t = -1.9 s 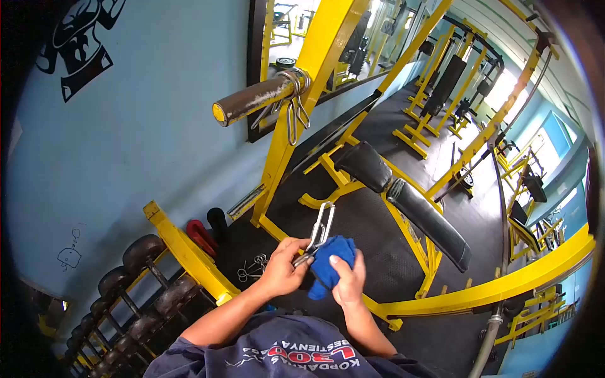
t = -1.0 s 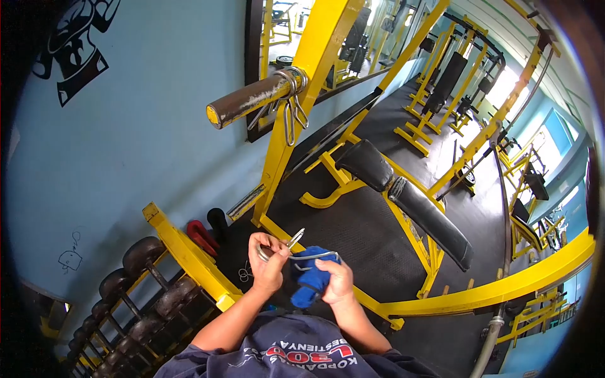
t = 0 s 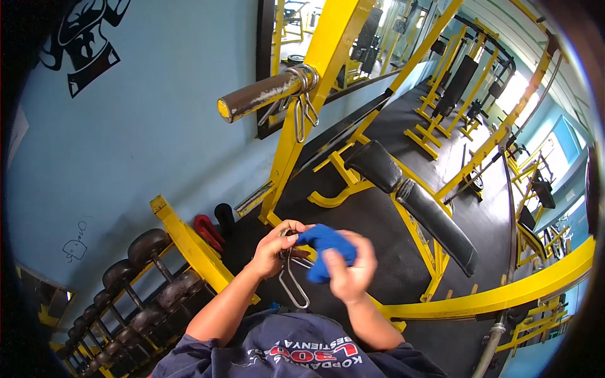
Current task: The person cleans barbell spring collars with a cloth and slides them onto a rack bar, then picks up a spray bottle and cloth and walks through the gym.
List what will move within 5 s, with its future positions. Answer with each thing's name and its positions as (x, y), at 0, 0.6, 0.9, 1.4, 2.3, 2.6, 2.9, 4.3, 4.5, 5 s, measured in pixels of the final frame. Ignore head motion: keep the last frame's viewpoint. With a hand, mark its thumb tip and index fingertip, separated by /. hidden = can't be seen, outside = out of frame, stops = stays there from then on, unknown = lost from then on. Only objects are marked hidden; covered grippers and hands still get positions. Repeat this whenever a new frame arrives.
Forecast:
blue and grey cloth: (326, 249) (297, 282) (311, 263) (322, 268) (317, 279) (320, 252) (314, 271) (283, 200) (290, 197) (309, 230)
chrome spring collar: (291, 267) (286, 285) (307, 251) (313, 249) (289, 263) (284, 252) (250, 230) (258, 121) (292, 105) (295, 103)
left hand: (293, 237)/(305, 229) (307, 234)/(302, 222) (305, 288)/(302, 247) (290, 272)/(296, 236) (268, 267)/(299, 227) (266, 268)/(291, 225) (261, 238)/(247, 217) (270, 137)/(248, 114) (296, 124)/(279, 101) (288, 149)/(260, 116)
right hand: (328, 252)/(339, 239) (290, 265)/(293, 252) (310, 250)/(311, 238) (325, 256)/(316, 243) (305, 267)/(303, 258) (334, 245)/(335, 237) (308, 270)/(310, 255) (262, 154)/(273, 141) (275, 157)/(301, 136) (310, 204)/(325, 197)

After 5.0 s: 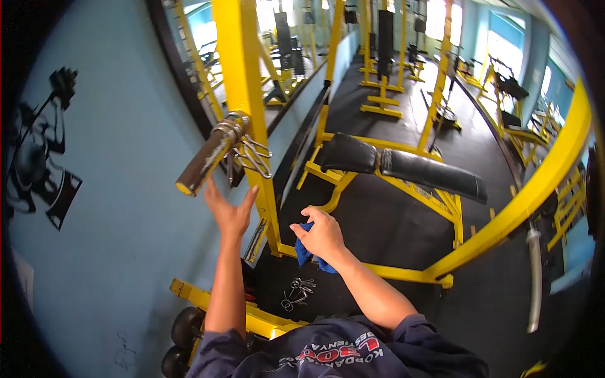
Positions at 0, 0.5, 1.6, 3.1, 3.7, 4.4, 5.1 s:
blue and grey cloth: (306, 248) (323, 288) (388, 290) (351, 327) stops
left hand: (254, 190)/(216, 175) (323, 289)/(318, 272) (368, 295)/(356, 280) (309, 292)/(305, 297) (308, 296)/(311, 298) (317, 295)/(313, 295) (326, 305)/(322, 305)
right hand: (295, 226)/(306, 214) (314, 263)/(321, 267) (389, 284)/(374, 284) (353, 323)/(353, 325) stops

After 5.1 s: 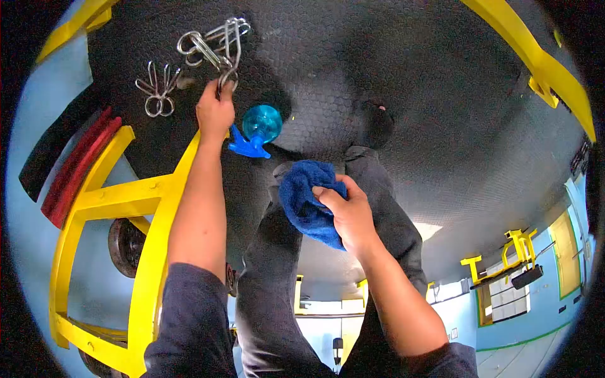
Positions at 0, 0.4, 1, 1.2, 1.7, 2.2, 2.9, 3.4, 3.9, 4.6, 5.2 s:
blue and grey cloth: (310, 201) (367, 217) hidden hidden hidden hidden hidden hidden hidden hidden hidden
chrome spring collar: (228, 61) (276, 120) hidden hidden hidden hidden hidden hidden hidden hidden hidden
left hand: (230, 83)/(222, 80) (266, 170)/(260, 171) unknown
right hand: (316, 189)/(318, 182) (381, 213)/(382, 187) unknown

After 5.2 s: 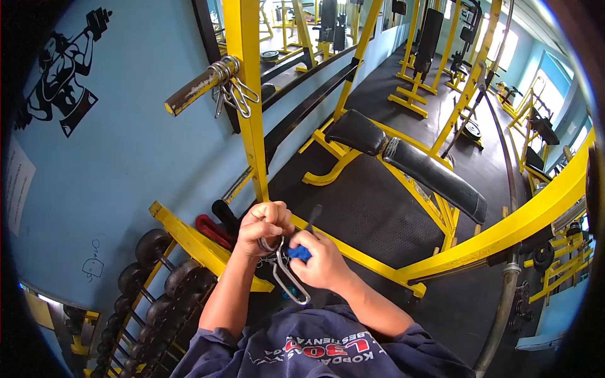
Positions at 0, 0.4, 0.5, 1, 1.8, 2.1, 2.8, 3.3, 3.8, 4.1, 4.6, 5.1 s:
blue and grey cloth: (300, 252) (317, 234) (328, 225) (307, 251) (306, 243) (314, 223) (344, 221) (319, 240) (305, 258) (309, 255) (268, 220) (191, 179)
chrome spring collar: (282, 265) (271, 232) (282, 218) (283, 216) (290, 238) (296, 235) (318, 214) (301, 221) (294, 265) (272, 239) (215, 204) (152, 152)
left hand: (275, 231)/(264, 228) (248, 202)/(245, 197) (258, 188)/(259, 182) (249, 187)/(249, 188) (297, 210)/(294, 197) (319, 252)/(285, 183) (314, 256)/(296, 212) (281, 247)/(282, 214) (269, 262)/(284, 241) (265, 261)/(265, 223) (196, 242)/(250, 216) (153, 190)/(178, 163)
right hand: (295, 255)/(295, 245) (319, 231)/(328, 224) (331, 224)/(339, 220) (315, 239)/(322, 228) (305, 234)/(312, 218) (308, 228)/(322, 214) (350, 208)/(355, 201) (328, 220)/(333, 214) (314, 259)/(310, 256) (316, 208)/(307, 207) (255, 242)/(237, 209) (171, 162)/(174, 160)

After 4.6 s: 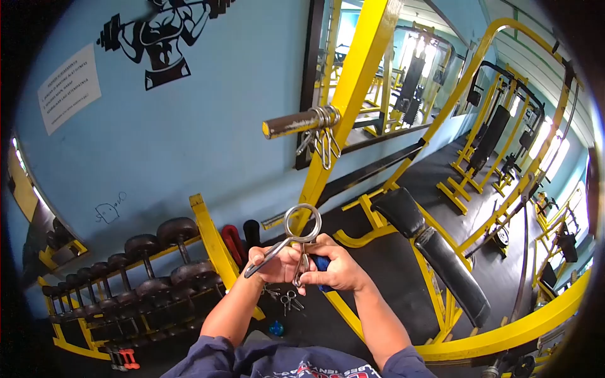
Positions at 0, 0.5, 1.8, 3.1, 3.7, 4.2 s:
blue and grey cloth: (322, 269) (268, 205) (298, 198) (337, 341) (308, 350) (302, 347)
chrome spring collar: (291, 241) (244, 165) (313, 135) stops
left hand: (250, 260)/(309, 260) (229, 197)/(260, 184) (292, 149)/(293, 142) (346, 366)/(348, 359) (296, 310)/(287, 312) (294, 302)/(291, 303)
right hand: (303, 282)/(299, 249) (256, 181)/(257, 180) (292, 183)/(308, 181) (340, 360)/(340, 356) (302, 345)/(310, 342) (300, 343)/(304, 339)

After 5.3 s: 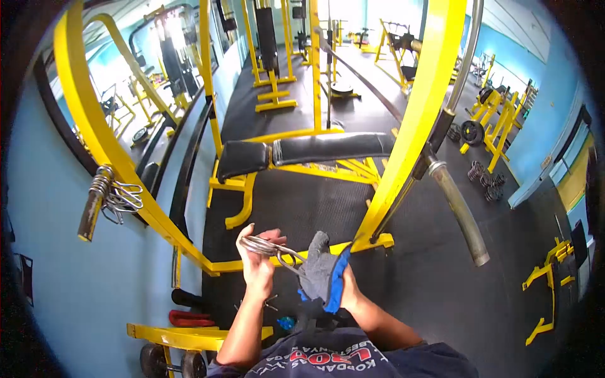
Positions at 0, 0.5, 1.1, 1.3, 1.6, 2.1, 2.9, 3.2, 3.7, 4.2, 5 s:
blue and grey cloth: (323, 274) (310, 293) (286, 269) (279, 272) (321, 263) (378, 291) (343, 289) (331, 283) (333, 278) (345, 283) (316, 296)
chrome spring collar: (272, 251) (252, 268) (257, 257) (256, 261) (277, 268) (330, 272) (322, 273) (310, 264) (297, 268) (290, 269) (290, 277)
left hand: (269, 258)/(252, 231) (273, 278)/(230, 270) (281, 301)/(247, 264) (277, 303)/(247, 266) (281, 305)/(270, 272) (317, 291)/(319, 257) (332, 275)/(330, 252) (314, 250)/(316, 238) (291, 250)/(302, 241) (264, 244)/(282, 234) (287, 252)/(296, 252)
right hand: (331, 263)/(311, 261) (287, 295)/(293, 289) (292, 263)/(268, 254) (281, 259)/(261, 260) (333, 243)/(309, 248) (376, 291)/(373, 277) (329, 299)/(329, 292) (315, 282)/(320, 278) (311, 284)/(312, 272) (319, 291)/(322, 273) (303, 311)/(302, 305)

